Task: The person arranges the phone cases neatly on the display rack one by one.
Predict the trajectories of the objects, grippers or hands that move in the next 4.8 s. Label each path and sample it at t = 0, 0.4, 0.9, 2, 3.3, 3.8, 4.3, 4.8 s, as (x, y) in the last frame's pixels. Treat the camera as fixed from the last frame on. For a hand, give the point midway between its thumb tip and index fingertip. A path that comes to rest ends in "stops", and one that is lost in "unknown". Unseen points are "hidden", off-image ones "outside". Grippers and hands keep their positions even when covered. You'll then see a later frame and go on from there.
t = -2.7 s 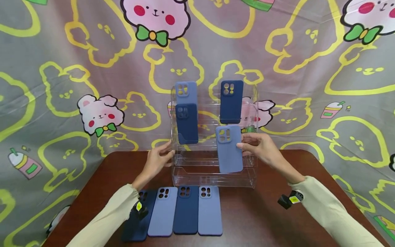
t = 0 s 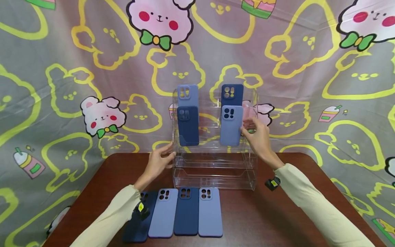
light blue phone case: (210, 212) (210, 212) (210, 212) (210, 212) (221, 220) (220, 207) (212, 165) (202, 141)
right hand: (242, 125) (240, 131) (225, 152) (212, 199) (223, 199) (224, 183) (222, 149) (213, 129)

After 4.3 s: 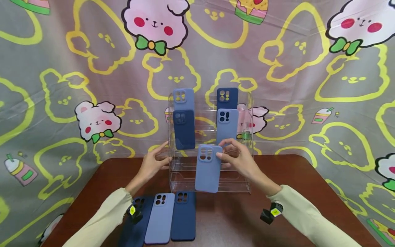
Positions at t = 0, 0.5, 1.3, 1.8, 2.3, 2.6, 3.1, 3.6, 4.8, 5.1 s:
light blue phone case: (209, 168) (199, 144) (186, 150) stops
left hand: (170, 150) (169, 147) (169, 147) (169, 148) (169, 148) (169, 148) (169, 148) (170, 149) (167, 151) (159, 157)
right hand: (218, 151) (209, 131) (192, 135) (190, 135) (195, 135) (203, 139) (227, 139) (256, 135) (250, 144) (249, 145)

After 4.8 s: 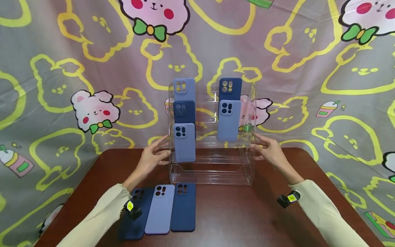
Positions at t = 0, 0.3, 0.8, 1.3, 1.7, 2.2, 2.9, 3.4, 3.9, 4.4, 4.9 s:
dark blue phone case: (136, 217) (136, 217) (136, 217) (136, 217) (136, 215) (133, 207) (136, 201) (158, 170) (189, 140) (217, 135) (227, 141)
left hand: (168, 144) (159, 150) (148, 175) unknown

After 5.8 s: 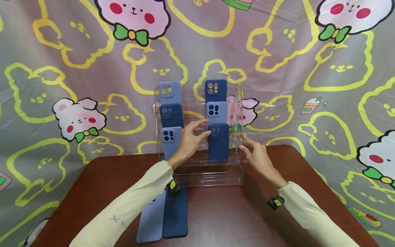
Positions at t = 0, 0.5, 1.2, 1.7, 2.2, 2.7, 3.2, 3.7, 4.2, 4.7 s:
light blue phone case: (152, 218) (152, 218) (152, 218) (152, 218) (152, 218) (150, 217) (151, 222) (146, 212) (155, 183) (170, 160)
left hand: (210, 126) (209, 127) (188, 146) (151, 161) (145, 193) (149, 202) (148, 204) (145, 191) (150, 164) (161, 145)

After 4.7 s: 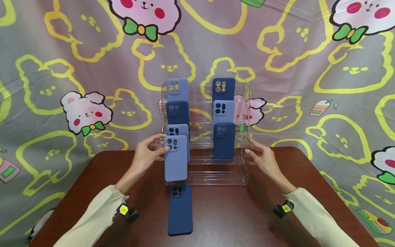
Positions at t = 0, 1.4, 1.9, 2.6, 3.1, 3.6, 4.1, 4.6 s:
left hand: (167, 142) (169, 151) (168, 152) (168, 151) (159, 162) (164, 182) (174, 196) (176, 202)

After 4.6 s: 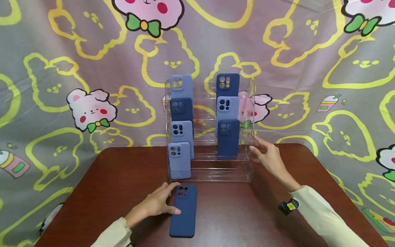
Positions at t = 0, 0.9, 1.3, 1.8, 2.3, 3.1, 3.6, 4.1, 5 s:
dark blue phone case: (183, 211) (180, 219) (181, 216) (190, 201) (205, 172) (226, 154) (229, 163) stops
left hand: (181, 199) (178, 200) (180, 196) (187, 177) (198, 153) (219, 142) (225, 150) stops

